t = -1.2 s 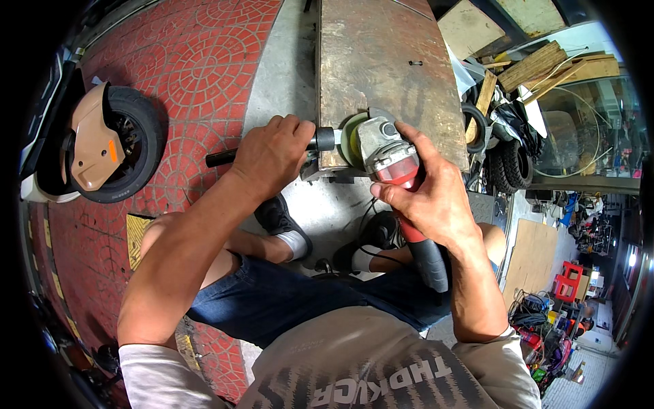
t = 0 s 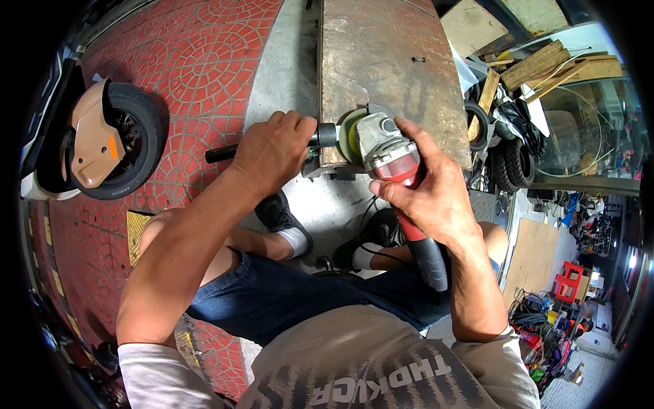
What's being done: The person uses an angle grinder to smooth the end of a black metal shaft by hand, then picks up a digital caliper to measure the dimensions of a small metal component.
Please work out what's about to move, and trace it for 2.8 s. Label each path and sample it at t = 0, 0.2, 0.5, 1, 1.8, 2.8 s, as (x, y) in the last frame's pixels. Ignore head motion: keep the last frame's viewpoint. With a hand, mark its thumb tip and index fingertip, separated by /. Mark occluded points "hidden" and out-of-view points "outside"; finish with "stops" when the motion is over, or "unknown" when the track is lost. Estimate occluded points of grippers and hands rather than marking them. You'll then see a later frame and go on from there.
red and grey angle grinder: (396, 169) (395, 169) (415, 164) (410, 164) (399, 161) (393, 161)
right hand: (380, 187)/(403, 127) (379, 191)/(400, 128) (395, 177)/(420, 122) (390, 179)/(413, 119) (384, 178)/(404, 118) (377, 175)/(399, 117)

